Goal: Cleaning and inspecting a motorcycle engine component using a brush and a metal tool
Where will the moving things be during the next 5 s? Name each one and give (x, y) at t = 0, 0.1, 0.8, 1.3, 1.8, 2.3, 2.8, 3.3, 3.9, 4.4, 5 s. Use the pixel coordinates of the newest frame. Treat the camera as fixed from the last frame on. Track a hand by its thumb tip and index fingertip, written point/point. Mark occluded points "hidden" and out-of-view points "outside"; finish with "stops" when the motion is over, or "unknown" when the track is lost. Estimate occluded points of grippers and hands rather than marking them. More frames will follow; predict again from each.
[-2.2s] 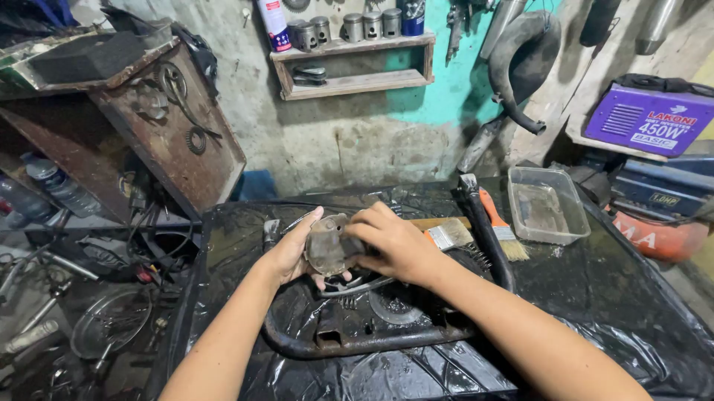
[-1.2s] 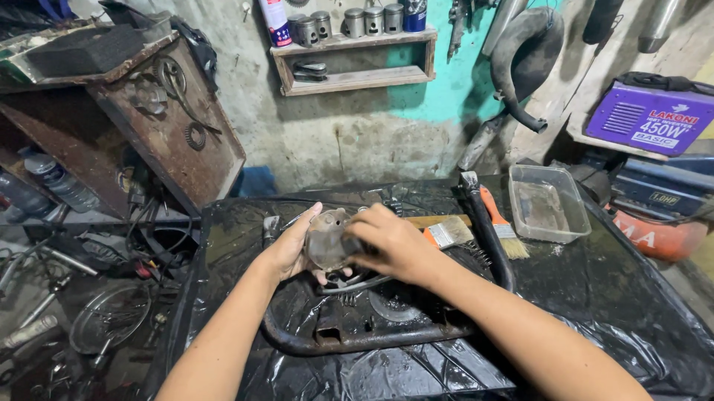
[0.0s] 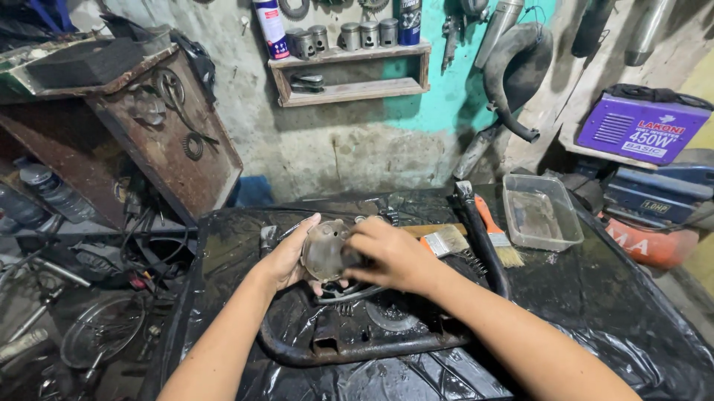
dark gray block wire brush: (335, 254) (328, 269) (329, 266) (333, 246) (329, 268) (332, 246) (328, 268) (329, 251) (327, 266) (322, 260) (334, 231)
left hand: (321, 212)/(352, 236) (321, 211)/(348, 234) (320, 213)/(347, 230) (322, 212)/(351, 239) (320, 212)/(349, 236) (322, 212)/(353, 239) (319, 214)/(347, 238) (307, 210)/(349, 231) (319, 218)/(351, 240) (308, 211)/(346, 245) (321, 217)/(350, 252)
right hand: (348, 272)/(353, 251) (351, 283)/(348, 259) (346, 281)/(336, 253) (350, 263)/(343, 235) (347, 284)/(345, 257) (350, 264)/(346, 237) (346, 280)/(345, 252) (346, 267)/(347, 241) (346, 277)/(330, 251) (344, 271)/(325, 248) (350, 251)/(340, 217)

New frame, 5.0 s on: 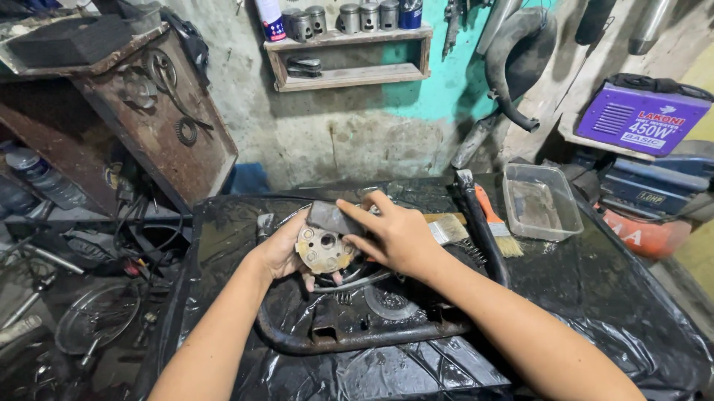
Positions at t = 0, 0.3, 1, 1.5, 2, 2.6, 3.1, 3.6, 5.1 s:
round metal clutch assembly: (325, 243) (322, 239) (326, 250) (328, 248) (338, 245) stops
dark gray block wire brush: (334, 218) (323, 255) (330, 239) (333, 239) (342, 220) (342, 220) (339, 244) (342, 256) (351, 228)
left hand: (320, 205)/(349, 240) (318, 206)/(348, 224) (322, 209)/(354, 244) (313, 201)/(347, 213) (299, 202)/(358, 230) (349, 274)/(356, 228) (340, 289)/(353, 215) (341, 290)/(356, 216) (341, 291)/(347, 220)
right hand: (349, 239)/(339, 205) (343, 264)/(329, 236) (347, 254)/(341, 226) (343, 257)/(343, 222) (351, 240)/(353, 207) (350, 238)/(350, 206) (355, 258)/(347, 229) (358, 273)/(338, 244) (365, 250)/(355, 216)

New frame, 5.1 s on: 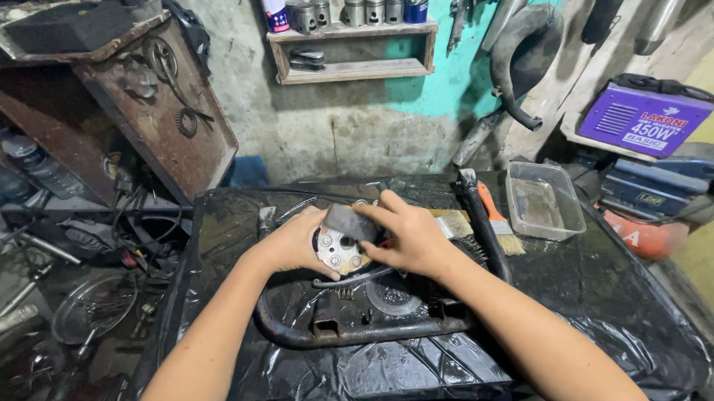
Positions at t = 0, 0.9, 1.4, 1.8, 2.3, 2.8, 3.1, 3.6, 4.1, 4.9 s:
dark gray block wire brush: (353, 224) (354, 230) (357, 225) (355, 226) (357, 222) (357, 224) (351, 247) (349, 238) (355, 226) (351, 249)
right hand: (367, 247)/(357, 212) (366, 251)/(350, 214) (370, 249)/(355, 206) (370, 247)/(351, 210) (368, 244)/(351, 205) (370, 249)/(354, 205) (364, 269)/(346, 231) (363, 258)/(348, 224) (367, 251)/(360, 215) (360, 268)/(351, 233)

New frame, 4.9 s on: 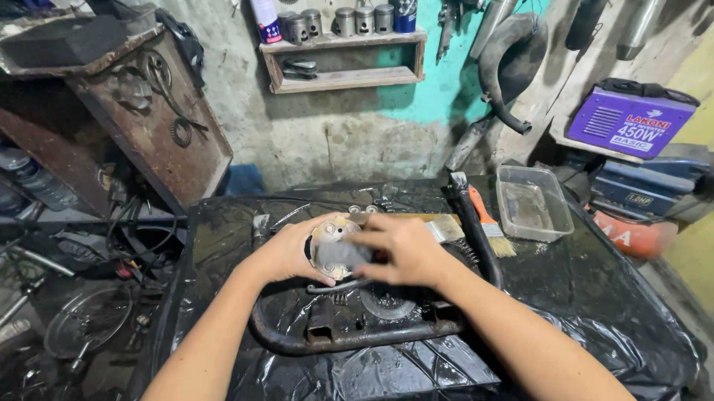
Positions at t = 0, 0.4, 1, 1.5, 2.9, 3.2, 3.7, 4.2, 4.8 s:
dark gray block wire brush: (345, 254) (343, 264) (356, 224) (351, 233) (387, 194) (378, 211) stops
orange-handled paintbrush: (435, 231) (435, 231) (435, 231) (435, 231) (435, 231) (435, 231) (419, 237) (414, 223) (352, 223)
right hand: (355, 273)/(345, 238) (364, 278)/(351, 248) (365, 244)/(361, 213) (365, 253)/(360, 222) (395, 207)/(404, 187) (395, 218)/(403, 197) (396, 264)/(383, 246) (392, 239)/(391, 220) (368, 258)/(362, 246)

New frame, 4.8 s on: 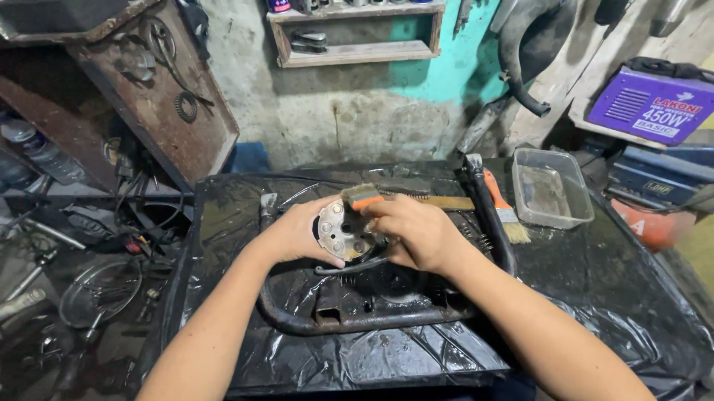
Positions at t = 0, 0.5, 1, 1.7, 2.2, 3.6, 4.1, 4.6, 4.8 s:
orange-handled paintbrush: (367, 204) (368, 220) (375, 234) (384, 223) (388, 211) (378, 233) (377, 233) (378, 218) (379, 217)
right hand: (377, 241)/(371, 228) (368, 241)/(361, 227) (358, 243)/(354, 236) (372, 225)/(384, 235) (380, 211)/(386, 219) (366, 239)/(363, 234) (366, 237)/(371, 241) (370, 221)/(368, 221) (373, 223)/(367, 212)

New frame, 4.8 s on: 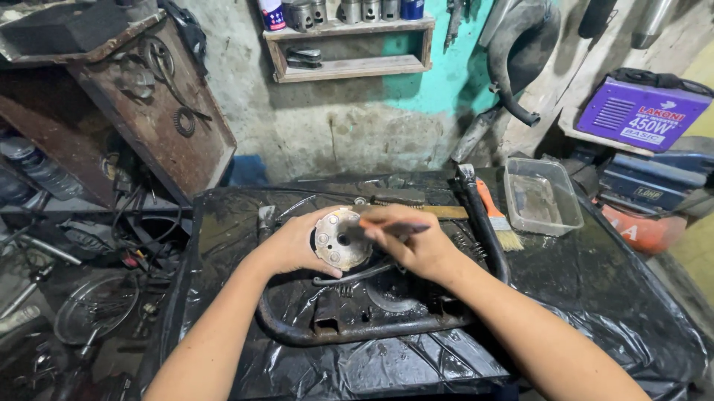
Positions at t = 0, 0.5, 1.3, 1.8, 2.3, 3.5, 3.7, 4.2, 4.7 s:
round metal clutch assembly: (343, 238) (343, 240) (344, 240) (344, 235) (325, 219) (348, 247) (348, 246) stops
orange-handled paintbrush: (375, 226) (375, 230) (389, 211) (403, 201) stops
left hand: (342, 279)/(346, 207) (342, 281)/(347, 207) (340, 281)/(343, 208) (346, 264)/(341, 207) (338, 250)/(315, 188) (321, 274)/(363, 227) (323, 278)/(357, 223) (343, 285)/(344, 225) (339, 279)/(346, 230)
right hand: (370, 232)/(364, 222) (364, 237)/(360, 230) (379, 214)/(373, 201) (396, 194)/(396, 196) (400, 190)/(402, 193) (396, 191)/(398, 200) stops

